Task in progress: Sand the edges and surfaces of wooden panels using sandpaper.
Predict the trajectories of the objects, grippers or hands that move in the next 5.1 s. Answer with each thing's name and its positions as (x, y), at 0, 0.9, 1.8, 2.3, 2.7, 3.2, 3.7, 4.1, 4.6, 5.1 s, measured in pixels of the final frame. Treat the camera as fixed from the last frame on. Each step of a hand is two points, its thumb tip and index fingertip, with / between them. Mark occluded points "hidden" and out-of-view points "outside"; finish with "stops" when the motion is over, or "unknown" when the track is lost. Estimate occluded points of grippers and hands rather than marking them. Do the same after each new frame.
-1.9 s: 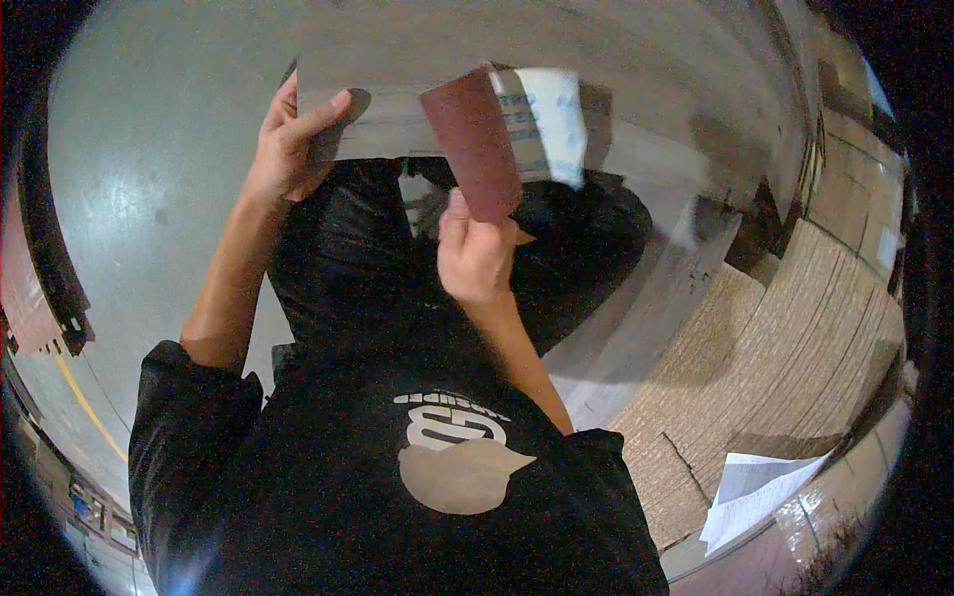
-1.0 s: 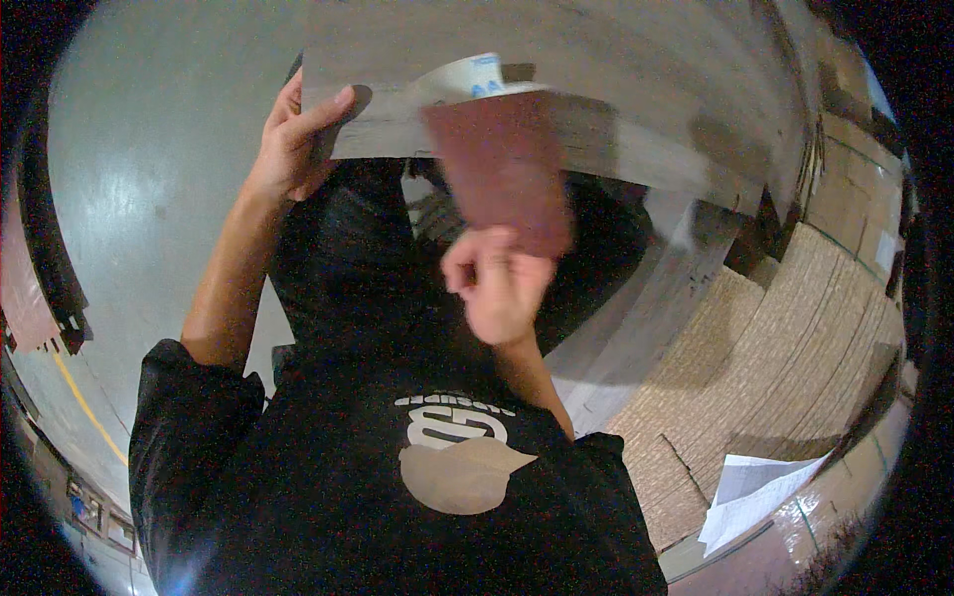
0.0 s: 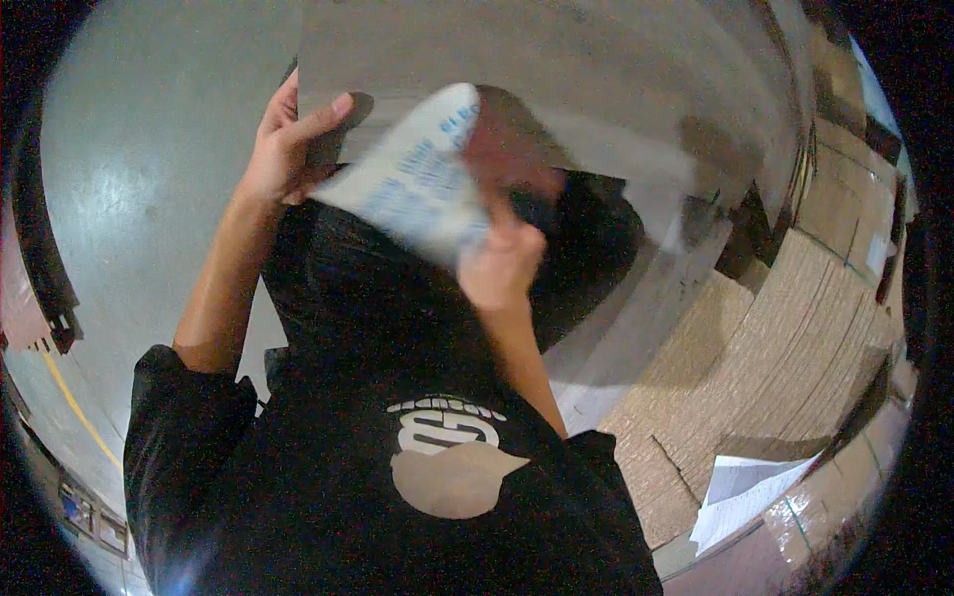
red sandpaper sheet: (440, 171) (652, 190) (486, 182) (567, 296) (448, 182) (455, 255) (600, 233) (639, 216) (476, 169) (484, 170)
grey-brown wooden panel: (537, 60) (533, 76) (559, 80) (545, 83) (554, 75) (553, 83) (551, 72) (547, 71) (547, 80) (542, 70)
left hand: (347, 96)/(346, 60) (348, 97)/(345, 62) (355, 111)/(350, 69) (342, 106)/(311, 61) (344, 100)/(310, 58) (350, 100)/(316, 52) (347, 99)/(311, 55) (344, 99)/(323, 55) (353, 107)/(336, 61) (332, 108)/(301, 71)
right hand: (481, 221)/(490, 190) (548, 214)/(533, 218) (440, 201)/(443, 195) (517, 316)/(521, 319) (448, 184)/(489, 137) (458, 273)/(461, 243) (521, 260)/(507, 241) (539, 224)/(523, 228) (464, 223)/(464, 213) (403, 188)/(426, 150)

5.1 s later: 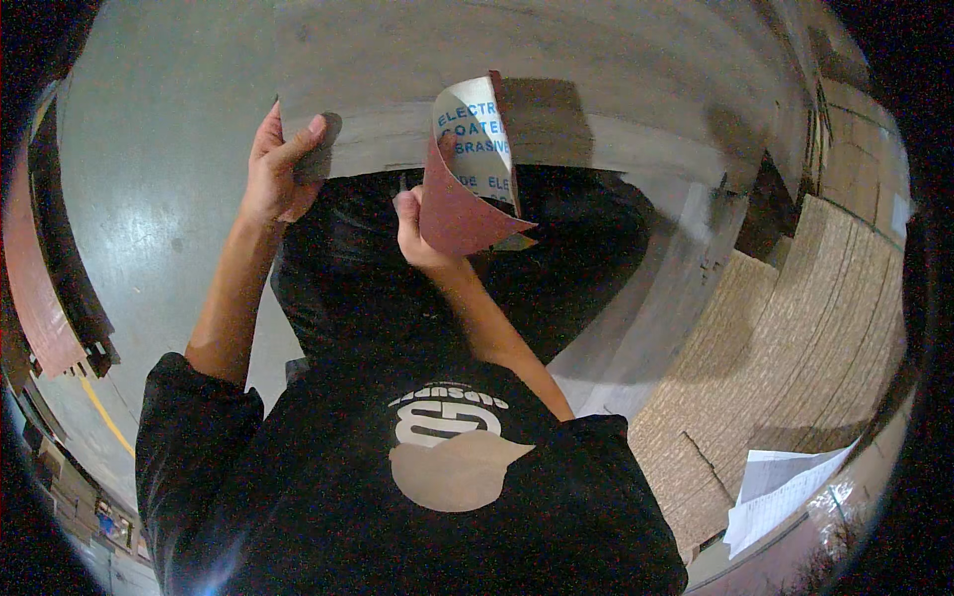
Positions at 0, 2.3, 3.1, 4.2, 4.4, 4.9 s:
red sandpaper sheet: (474, 167) hidden hidden (631, 396) (622, 381) (612, 356)
grey-brown wooden panel: (514, 60) outside hidden (737, 373) (708, 338) (739, 338)

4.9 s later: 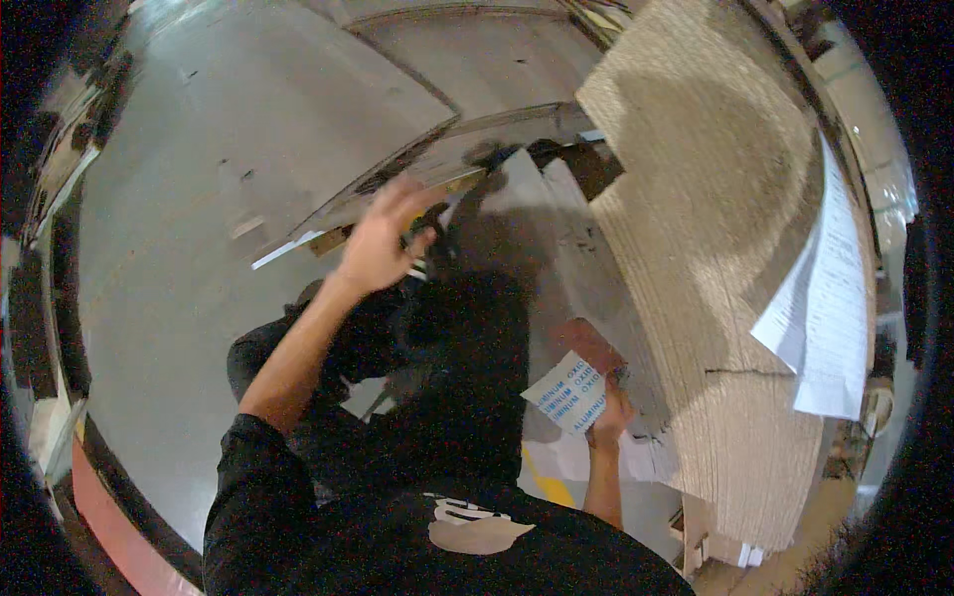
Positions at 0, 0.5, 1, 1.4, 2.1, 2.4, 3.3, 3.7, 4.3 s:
red sandpaper sheet: (578, 375) (536, 301) (524, 308) (499, 311) (505, 254) (763, 234) (754, 318) (749, 499) (693, 525)
grey-brown wooden panel: (306, 112) (306, 112) (307, 113) (302, 107) (326, 156) (605, 171) (600, 196) (636, 272) (617, 324)
left hand: (423, 234)/(424, 192) (319, 227)/(317, 175) (323, 217)/(331, 176) (318, 222)/(330, 185) (374, 404)/(388, 360) (428, 23)/outside (567, 85)/(561, 40) (729, 397)/(741, 380) (687, 418)/(686, 412)
right hand: (604, 379)/(606, 366) (510, 346)/(510, 321) (502, 353)/(501, 328) (485, 358)/(486, 331) (504, 297)/(519, 257) (629, 273)/(678, 244) (690, 365)/(720, 356) (751, 503)/(749, 477) (729, 534)/(741, 505)

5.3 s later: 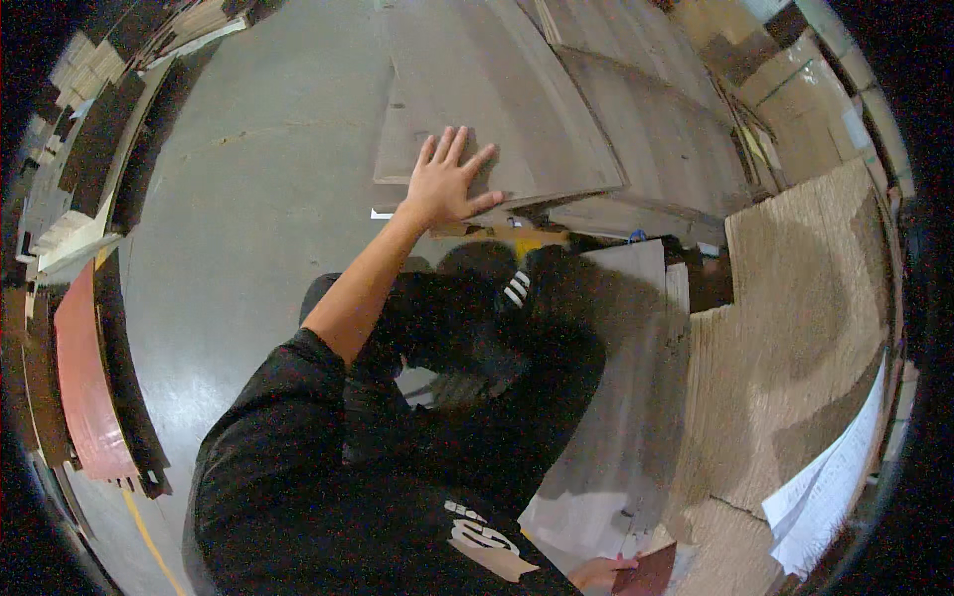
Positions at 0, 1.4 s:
red sandpaper sheet: (648, 571) (606, 272)
grey-brown wooden panel: (484, 104) (495, 182)
left hand: (507, 198)/(498, 147) (403, 285)/(374, 258)
right hand: (580, 438)/(597, 415) (620, 296)/(637, 281)

